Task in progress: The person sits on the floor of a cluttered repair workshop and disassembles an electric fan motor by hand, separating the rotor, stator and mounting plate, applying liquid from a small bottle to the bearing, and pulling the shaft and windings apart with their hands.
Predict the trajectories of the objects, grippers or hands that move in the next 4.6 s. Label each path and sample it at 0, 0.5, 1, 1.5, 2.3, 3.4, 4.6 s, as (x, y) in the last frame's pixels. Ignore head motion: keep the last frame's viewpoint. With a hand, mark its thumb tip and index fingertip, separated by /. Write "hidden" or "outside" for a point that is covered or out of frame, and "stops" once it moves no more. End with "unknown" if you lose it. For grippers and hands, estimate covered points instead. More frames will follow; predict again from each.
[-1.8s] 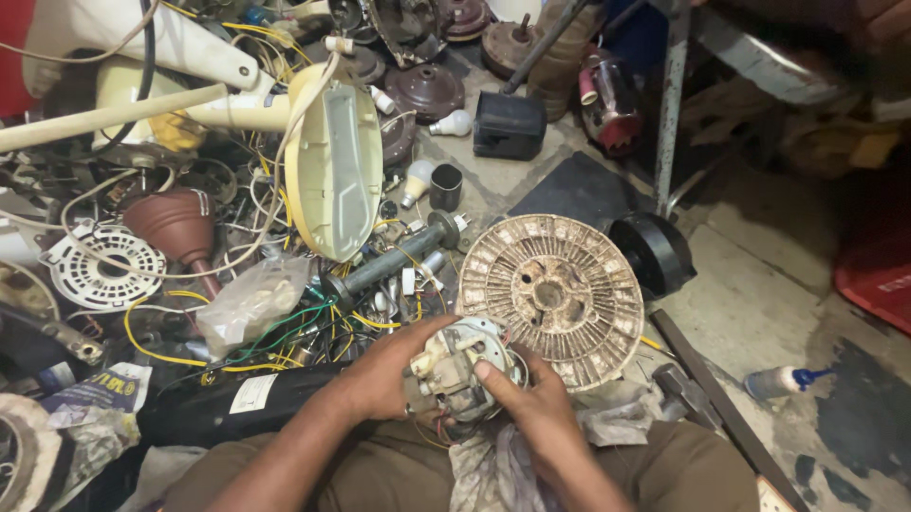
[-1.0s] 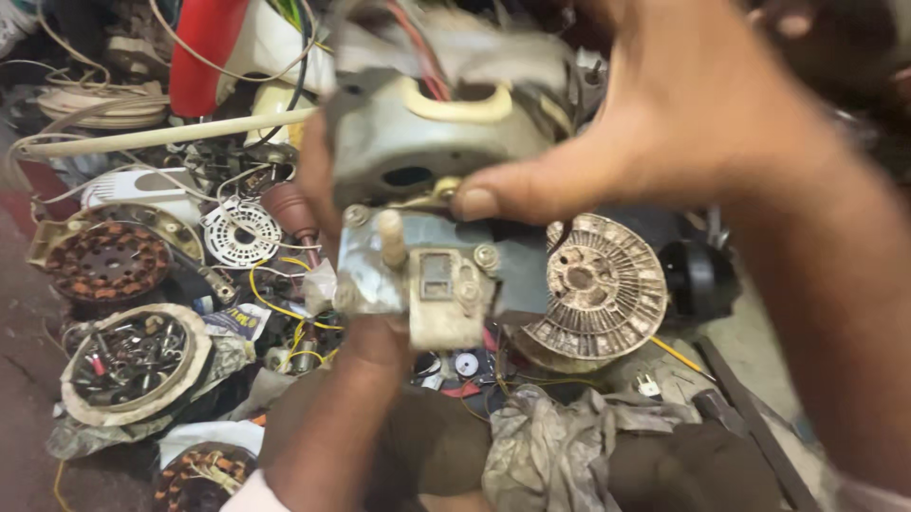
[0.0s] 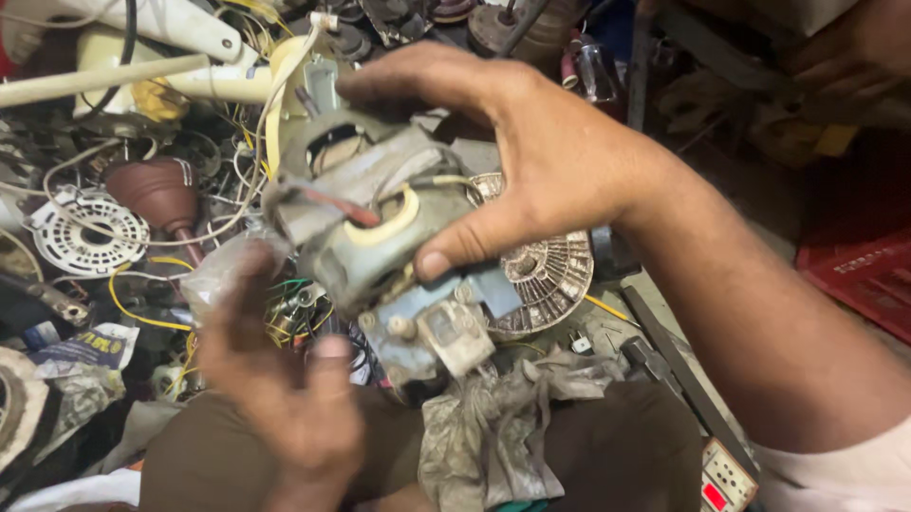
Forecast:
grey electric fan motor assembly: (387, 228) (408, 236) (438, 284) (388, 325) (413, 328) (443, 331) (429, 370)
left hand: (350, 331)/(235, 284) (429, 292)/(307, 127) (444, 371)/(340, 168) (354, 433)/(371, 205) (356, 440)/(392, 233) (394, 437)/(393, 226) (372, 468)/(390, 277)
right hand: (429, 286)/(350, 83) (474, 269)/(416, 96) (503, 338)/(453, 156) (542, 190)/(472, 150) (460, 145)/(446, 154) (474, 128)/(453, 138) (452, 156)/(428, 166)

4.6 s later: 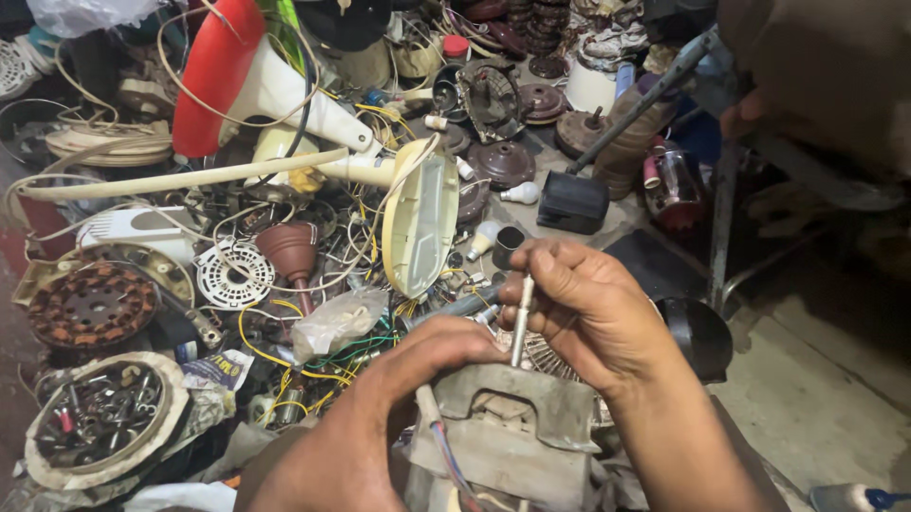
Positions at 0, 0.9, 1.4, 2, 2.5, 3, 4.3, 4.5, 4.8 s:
grey electric fan motor assembly: (510, 448) (577, 378) (454, 322) (474, 303) (526, 311) (534, 319) (503, 304) (504, 307) (494, 301)
thin metal screw: hidden hidden hidden hidden (744, 339) (611, 280) (536, 326) (530, 331) (519, 332)
left hand: outside/(488, 355) (582, 468)/(523, 269) (477, 387)/(390, 276) (507, 356)/(393, 270) (574, 365)/(432, 267) (587, 388)/(453, 265) (512, 335)/(504, 316) (513, 341)/(505, 321) (501, 334)/(489, 316)
right hand: (548, 255)/(524, 259) (655, 423)/(616, 263) (772, 378)/(774, 359) (686, 460)/(694, 453) (736, 353)/(743, 333) (641, 289)/(620, 283) (553, 321)/(563, 309) (553, 323)/(564, 317) (531, 339)/(541, 318)

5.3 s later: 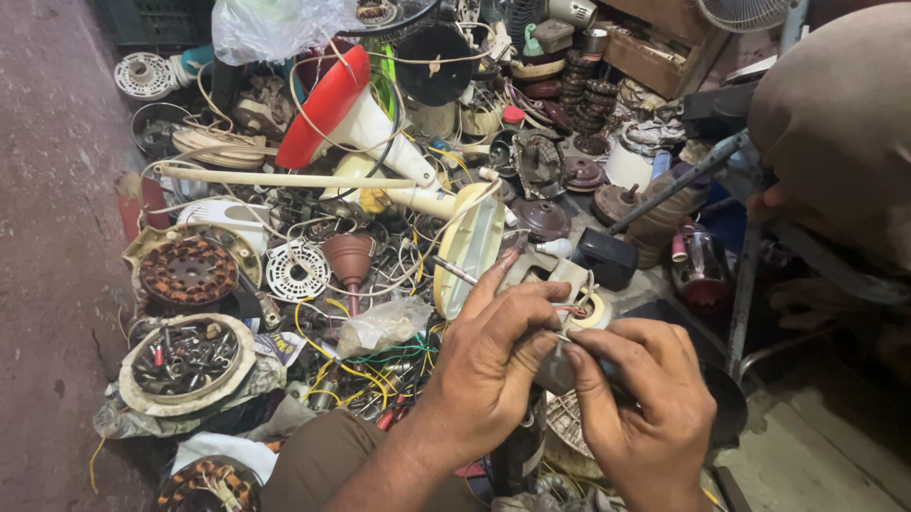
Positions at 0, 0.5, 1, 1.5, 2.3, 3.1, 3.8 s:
grey electric fan motor assembly: (555, 306) (558, 311) (544, 324) (550, 336) (546, 326) (556, 328) (555, 320)
thin metal screw: (561, 337) (559, 342) (564, 357) (550, 370) (564, 358) (575, 360) (570, 350)
left hand: (553, 333)/(549, 319) (546, 332)/(543, 322) (508, 320)/(513, 320) (487, 319)/(504, 320) (487, 315)/(496, 310) (505, 334)/(509, 325) (515, 362)/(522, 358)
right hand: (573, 351)/(584, 330) (565, 358)/(572, 327) (573, 373)/(580, 343) (563, 387)/(574, 369) (578, 373)/(581, 347) (589, 373)/(601, 347) (583, 360)/(592, 339)

